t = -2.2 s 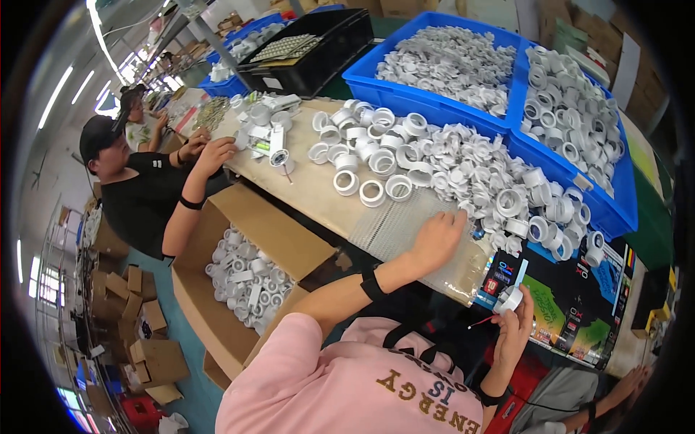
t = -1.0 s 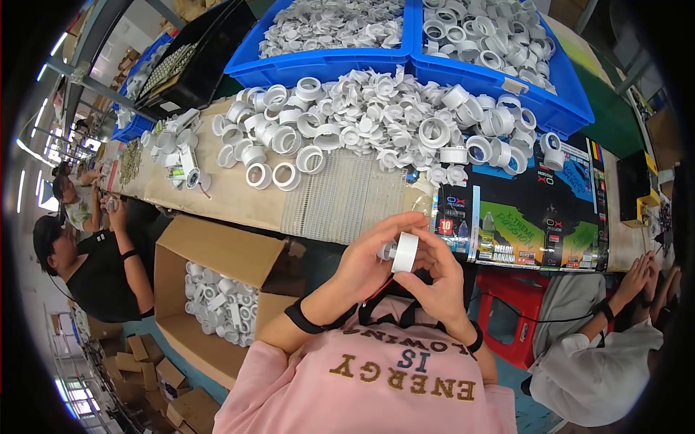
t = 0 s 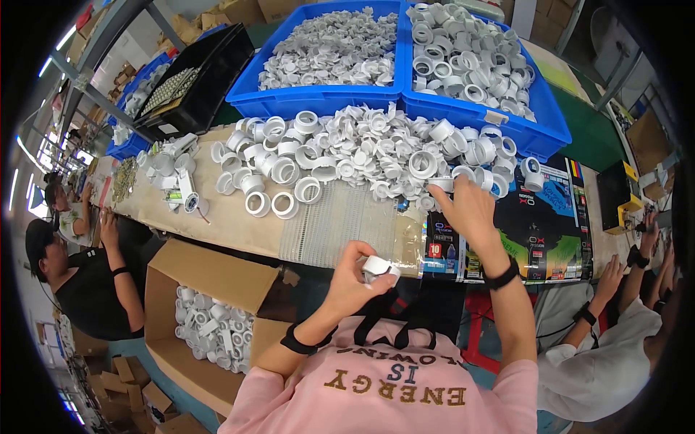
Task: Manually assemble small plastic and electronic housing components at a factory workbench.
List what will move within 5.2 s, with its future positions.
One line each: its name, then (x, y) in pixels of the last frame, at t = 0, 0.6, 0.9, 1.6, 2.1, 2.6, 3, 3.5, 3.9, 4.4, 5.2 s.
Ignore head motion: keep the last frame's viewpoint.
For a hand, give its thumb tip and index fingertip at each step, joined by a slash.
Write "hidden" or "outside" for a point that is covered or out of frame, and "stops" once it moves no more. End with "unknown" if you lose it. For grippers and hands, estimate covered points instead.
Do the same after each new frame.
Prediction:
white motor housing with red wire: (379, 268) (390, 264) (407, 246) (401, 257) (395, 273) (390, 279) (391, 266) (381, 285) (358, 270) (208, 226) (195, 193)
small white plastic impeller: (370, 278) (396, 261) (423, 246) (408, 259) hidden hidden hidden hidden hidden hidden hidden
white plastic ring cover: (440, 184) (453, 207) (448, 216) (420, 260) (414, 277) (409, 282) (400, 253) (388, 277) (364, 256) (218, 225) hidden
left hand: (391, 281)/(378, 252) (376, 237)/(407, 244) (391, 224)/(411, 233) (392, 239)/(404, 240) (397, 263)/(402, 252) (390, 280)/(400, 260) (371, 239)/(398, 242) (357, 246)/(388, 262) (342, 254)/(370, 251) (223, 231)/(199, 218) (201, 211)/(182, 200)
right hand: (433, 190)/(460, 188) (448, 227)/(462, 193) (441, 232)/(452, 199) (415, 280)/(429, 243) (402, 304)/(418, 261) (394, 311)/(415, 263) (388, 283)/(411, 246) (376, 306)/(401, 264) (367, 289)/(374, 249) (429, 288)/(432, 272) (511, 259)/(520, 248)

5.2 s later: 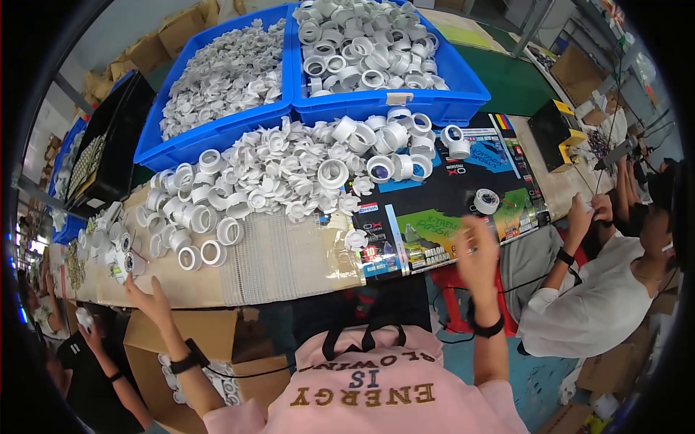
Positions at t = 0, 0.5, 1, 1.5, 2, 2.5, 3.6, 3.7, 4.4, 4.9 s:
white motor housing with red wire: (485, 201) (465, 213) (386, 261) (361, 247) (338, 228) (389, 327) (360, 303) (357, 305) (349, 305) (308, 290)
small white plastic impeller: hidden hidden hidden (286, 248) (309, 232) (305, 308) (327, 301) (327, 297) (337, 306) (303, 297)
left hand: (148, 279)/(128, 274) (311, 235)/(299, 211) (304, 217)/(287, 212) (293, 255)/(278, 272) (310, 232)/(311, 231) (306, 311)/(311, 285) (325, 282)/(340, 284) (325, 278)/(338, 281) (330, 276)/(354, 260) (305, 276)/(323, 268)
right hand: (458, 236)/(464, 222) (457, 226)/(466, 199) (387, 274)/(384, 239) (366, 262)/(363, 225) (332, 236)/(346, 214) (400, 338)/(380, 310) (362, 320)/(363, 270) (359, 324)/(357, 274) (352, 328)/(347, 281) (359, 196)/(346, 180)

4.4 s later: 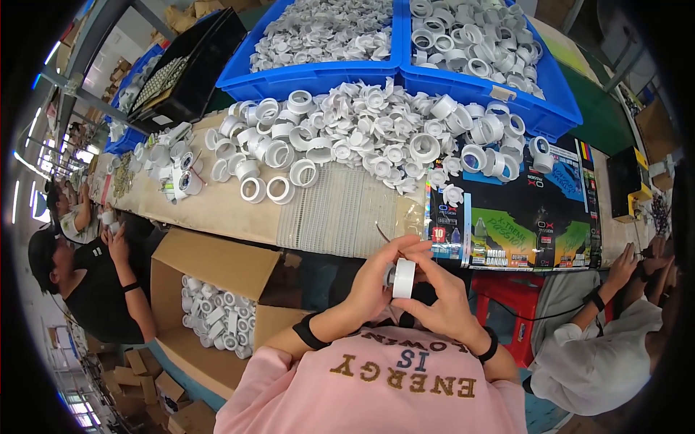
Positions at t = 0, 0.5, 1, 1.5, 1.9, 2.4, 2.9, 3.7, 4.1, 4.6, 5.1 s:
white motor housing with red wire: (404, 278) (370, 250) (369, 252) (385, 249) (385, 256) (383, 270) (382, 237) (389, 274) (372, 244) (201, 206) (195, 190)
small white plastic impeller: (389, 277) (358, 257) (370, 255) (397, 254) hidden hidden hidden hidden hidden hidden hidden
white plastic ring cover: (424, 148) (424, 151) (435, 183) (408, 263) (405, 257) (403, 268) (399, 233) (399, 266) (383, 232) (210, 206) hidden
left hand: (392, 244)/(419, 236) (367, 237)/(387, 235) (360, 222)/(390, 237) (394, 242)/(395, 230) (384, 242)/(391, 236) (386, 262)/(393, 248) (364, 211)/(390, 214) (377, 235)/(401, 251) (352, 219)/(380, 222) (211, 208)/(193, 202) (301, 218)/(290, 199)
right hand: (396, 303)/(409, 254) (440, 175)/(432, 156) (443, 199)/(447, 195) (419, 252)/(413, 239) (398, 271)/(410, 244) (392, 284)/(400, 261) (389, 268)/(420, 226) (381, 290)/(409, 249) (376, 266)/(399, 231) (462, 246)/(462, 243) (465, 245)/(465, 240)

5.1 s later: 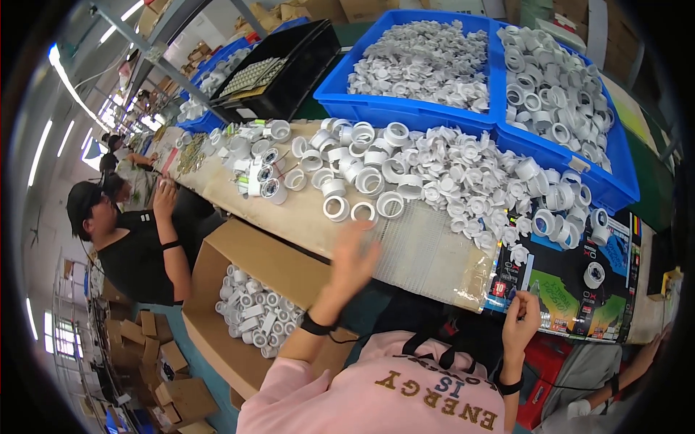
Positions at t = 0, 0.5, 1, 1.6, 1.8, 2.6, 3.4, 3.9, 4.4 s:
white motor housing with red wire: (594, 275) (594, 275) (595, 273) (575, 296) (542, 310) (476, 321) (493, 322) (479, 319) (473, 324)
small white plastic impeller: hidden hidden (450, 237) (437, 239) (452, 269) hidden (461, 302) (454, 311) (450, 319)
left hand: (377, 245)/(371, 225) (466, 247)/(462, 218) (459, 238)/(455, 223) (447, 234)/(446, 228) (467, 267)/(470, 262) (474, 289)/(494, 280) (461, 284)/(461, 292) (465, 288)/(476, 275) (457, 286)/(489, 288)
right hand: (517, 300)/(518, 296) (517, 309)/(518, 305) (595, 274)/(613, 260) (563, 306)/(590, 280) (530, 322)/(553, 298) (456, 337)/(487, 297) (464, 342)/(496, 302) (451, 335)/(484, 296) (445, 343)/(477, 301)

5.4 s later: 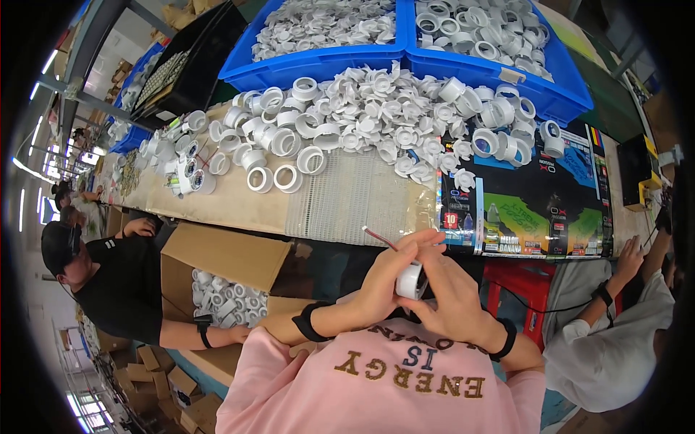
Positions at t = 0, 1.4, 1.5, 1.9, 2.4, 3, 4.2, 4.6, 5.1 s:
white motor housing with red wire: (410, 280) (405, 250) (406, 247) (396, 250) (395, 271) (378, 254) (372, 271) (367, 246) (217, 201)
white plastic ring cover: (484, 142) (423, 245) (426, 243) (417, 250) (414, 270) (394, 251) (380, 258) (376, 232) (225, 196)
left hand: (409, 245)/(436, 230) (404, 227)/(410, 223) (406, 227)/(417, 226) (390, 231)/(407, 232) (390, 259)/(403, 245) (362, 222)/(397, 229) (344, 241)/(380, 238) (353, 219)/(372, 209) (227, 197)/(206, 195)
right hand: (404, 298)/(419, 248) (420, 267)/(439, 227) (423, 266)/(440, 223) (410, 276)/(428, 230) (407, 301)/(421, 246) (386, 286)/(411, 233) (377, 291)/(400, 252) (372, 266)/(393, 233) (434, 257)/(438, 238)

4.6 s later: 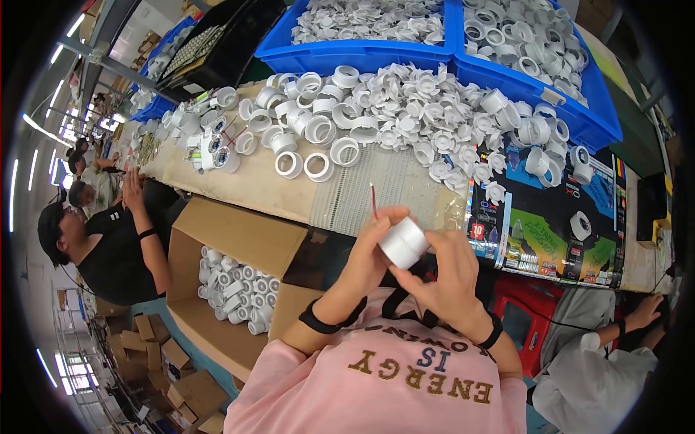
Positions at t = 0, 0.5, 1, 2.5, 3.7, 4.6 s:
white motor housing with red wire: (400, 247) (241, 180) (235, 162) stops
white motor housing with red wire: (581, 226) (581, 226) (581, 226) (475, 271) (440, 264) (419, 282)
small white plastic impeller: hidden hidden hidden (428, 251) (433, 262) (413, 279)
white plastic ring cover: (410, 234) (251, 176) hidden hidden hidden hidden
left hand: (386, 217)/(404, 209) (251, 177)/(229, 173) (334, 203)/(322, 182) (435, 227)/(440, 245) (442, 240)/(461, 247) (409, 241)/(431, 264)
right hand: (398, 267)/(426, 237) (457, 265)/(464, 247) (549, 245)/(559, 235) (455, 295)/(479, 249) (504, 222)/(507, 182) (561, 122)/(578, 106)

